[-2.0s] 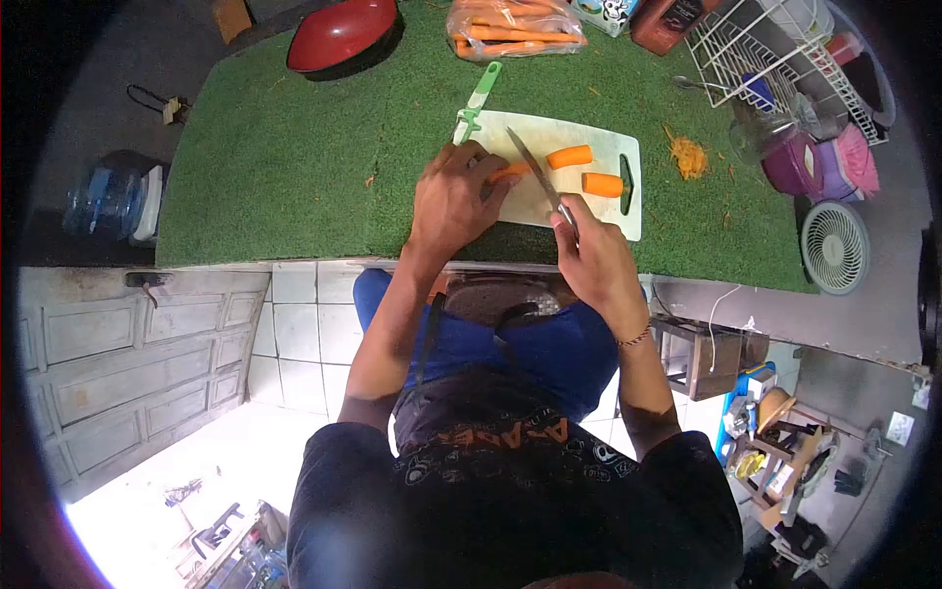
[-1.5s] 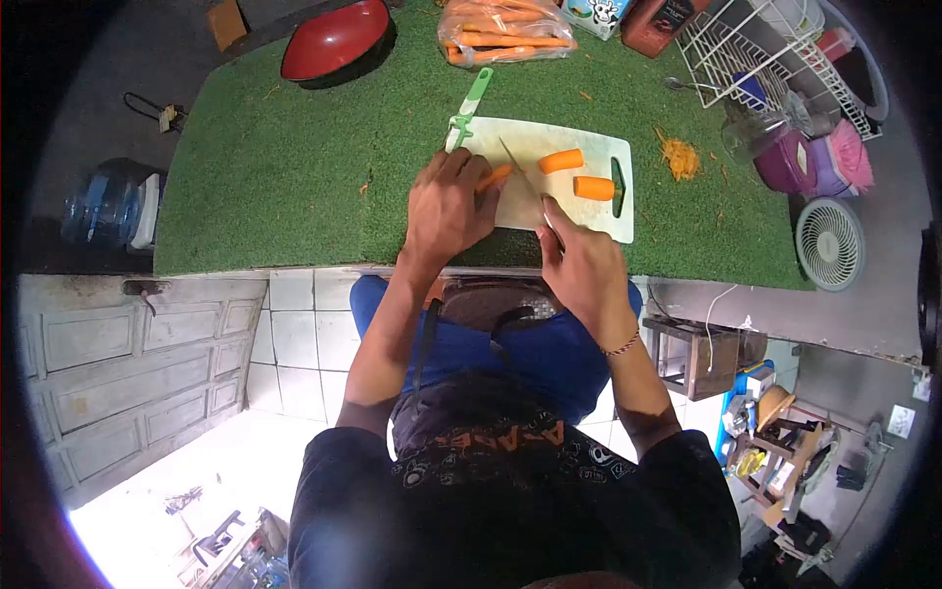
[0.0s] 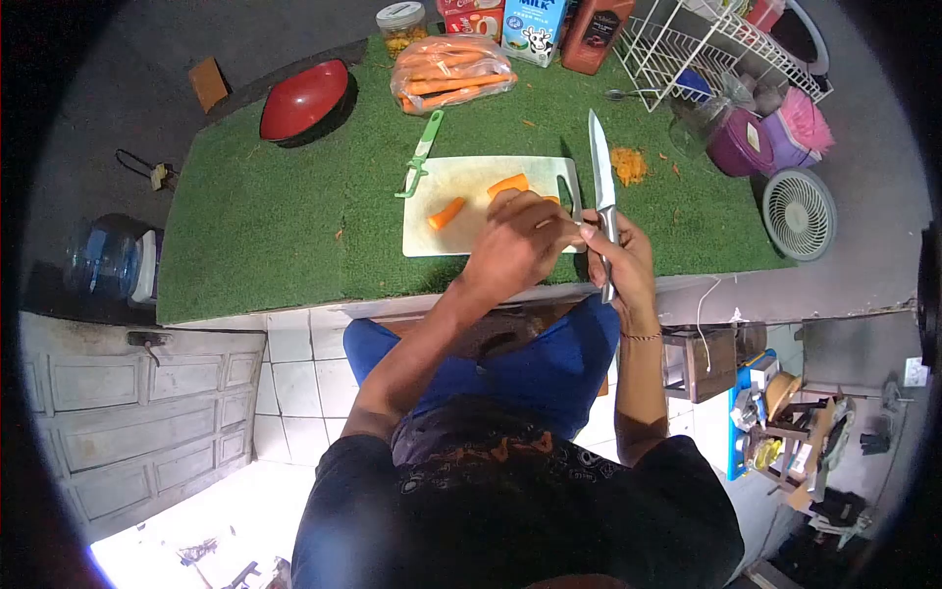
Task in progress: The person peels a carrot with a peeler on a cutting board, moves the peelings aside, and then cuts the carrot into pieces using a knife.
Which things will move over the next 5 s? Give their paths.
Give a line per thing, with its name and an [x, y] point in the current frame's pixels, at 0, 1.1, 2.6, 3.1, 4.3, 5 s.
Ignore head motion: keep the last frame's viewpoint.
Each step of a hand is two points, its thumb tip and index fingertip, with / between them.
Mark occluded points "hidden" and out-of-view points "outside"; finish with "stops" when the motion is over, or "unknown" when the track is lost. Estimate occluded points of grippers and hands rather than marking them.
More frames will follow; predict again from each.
steel kitchen knife: [605, 199] [601, 174] [544, 223] [545, 227] [543, 237] [552, 252]
thick carrot piece: [551, 202] [532, 220] stops
left hand: [565, 241]/[572, 236] [529, 239]/[527, 210] [564, 146]/[553, 142] [572, 158]/[566, 150] [575, 186]/[563, 198] [576, 222]/[556, 217]
right hand: [583, 226]/[579, 217] [613, 198]/[595, 205] [561, 245]/[571, 248] [561, 244]/[573, 252] [548, 253]/[562, 256] [543, 259]/[558, 261]

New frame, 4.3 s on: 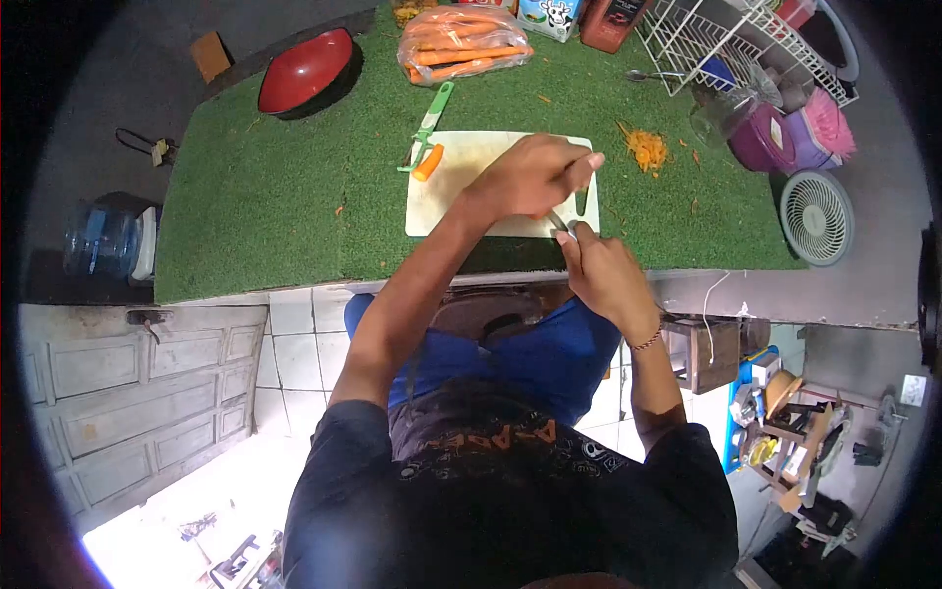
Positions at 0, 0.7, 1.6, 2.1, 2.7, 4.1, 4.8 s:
steel kitchen knife: [556, 221] [564, 237] [543, 205] [527, 180] [526, 182] [571, 147] [562, 144]
medium carrot piece: hidden hidden [488, 151] [483, 155] [483, 155] [460, 149] [440, 161]
thick carrot piece: [539, 204] [539, 204] [539, 204] hidden hidden [567, 190] [551, 187]
left hand: [594, 169]/[579, 181] [592, 208]/[571, 201] [509, 164]/[499, 135] [640, 208]/[594, 219] [637, 202]/[582, 201] [502, 186]/[486, 160] [535, 207]/[543, 167]
right hand: [561, 239]/[575, 241] [554, 244]/[570, 247] [552, 240]/[568, 250] [549, 241]/[562, 251] [545, 244]/[560, 257] [570, 204]/[593, 196] [569, 188]/[578, 184]

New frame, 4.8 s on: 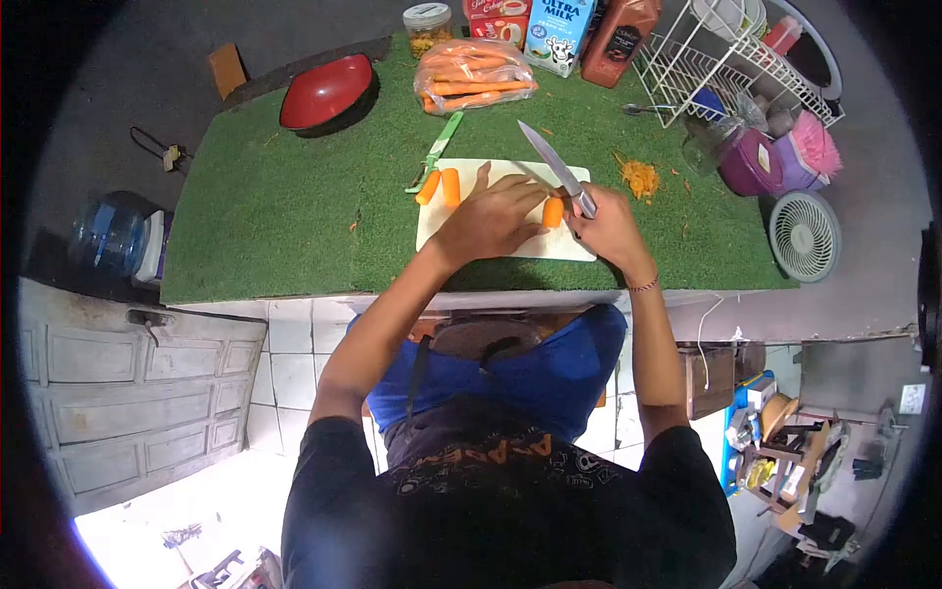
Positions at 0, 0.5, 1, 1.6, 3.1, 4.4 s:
steel kitchen knife: [562, 172] [590, 190] [583, 213] [578, 223] [544, 218] [547, 221]
thick carrot piece: [552, 212] [541, 212] [544, 212] [536, 208] stops
left hand: [537, 230]/[545, 194] [540, 225]/[531, 197] [539, 226]/[548, 203] [528, 231]/[547, 192] [530, 223]/[520, 209] [531, 223]/[518, 214]
right hand: [568, 213]/[577, 210] [581, 214]/[583, 220] [581, 232]/[580, 229] [579, 246]/[585, 232] [553, 254]/[560, 247] [560, 262]/[561, 229]

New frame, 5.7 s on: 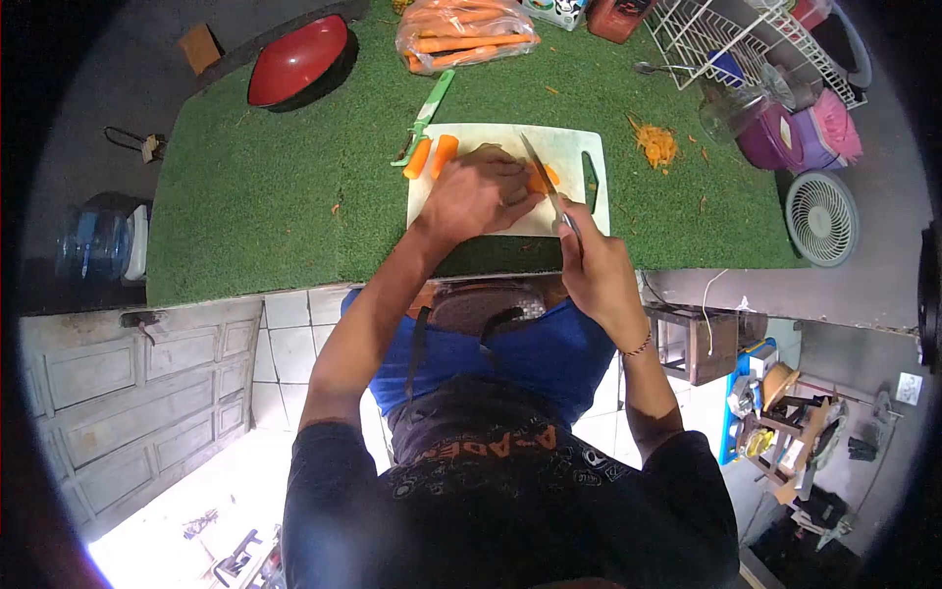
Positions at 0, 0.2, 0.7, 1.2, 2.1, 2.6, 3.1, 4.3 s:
thick carrot piece: [537, 180] [539, 180] [526, 164] [531, 171] stops

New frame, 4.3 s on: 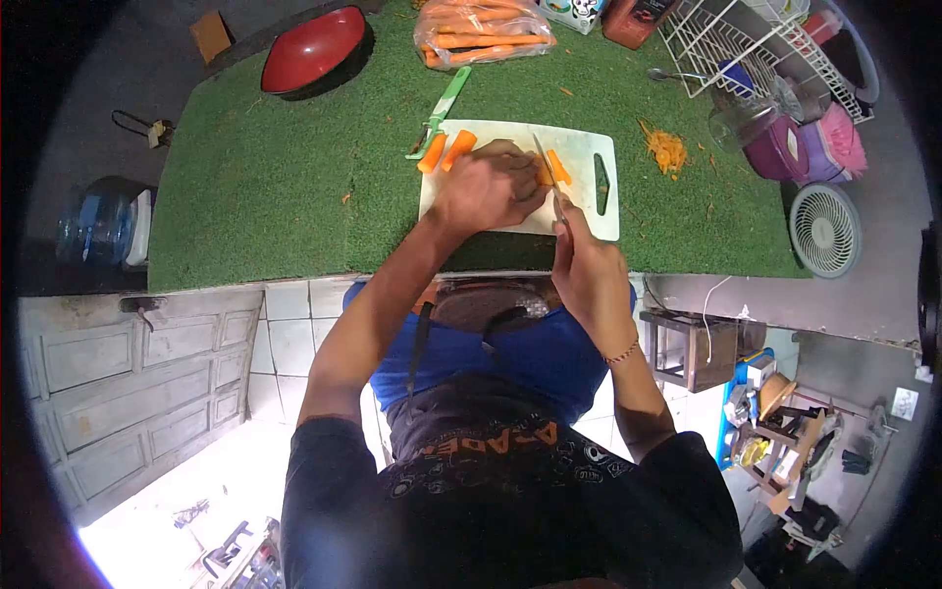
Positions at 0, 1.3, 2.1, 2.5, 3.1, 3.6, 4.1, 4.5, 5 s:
steel kitchen knife: [553, 183] [559, 183] [556, 180] [550, 177] [580, 185] [556, 186] stops
right hand: [560, 231]/[562, 199] [569, 224]/[571, 196] [569, 227]/[569, 194] [560, 216]/[562, 197] [590, 220]/[590, 195] [566, 230]/[567, 198] [571, 223]/[571, 196] [567, 222]/[566, 195] [562, 219]/[561, 191]

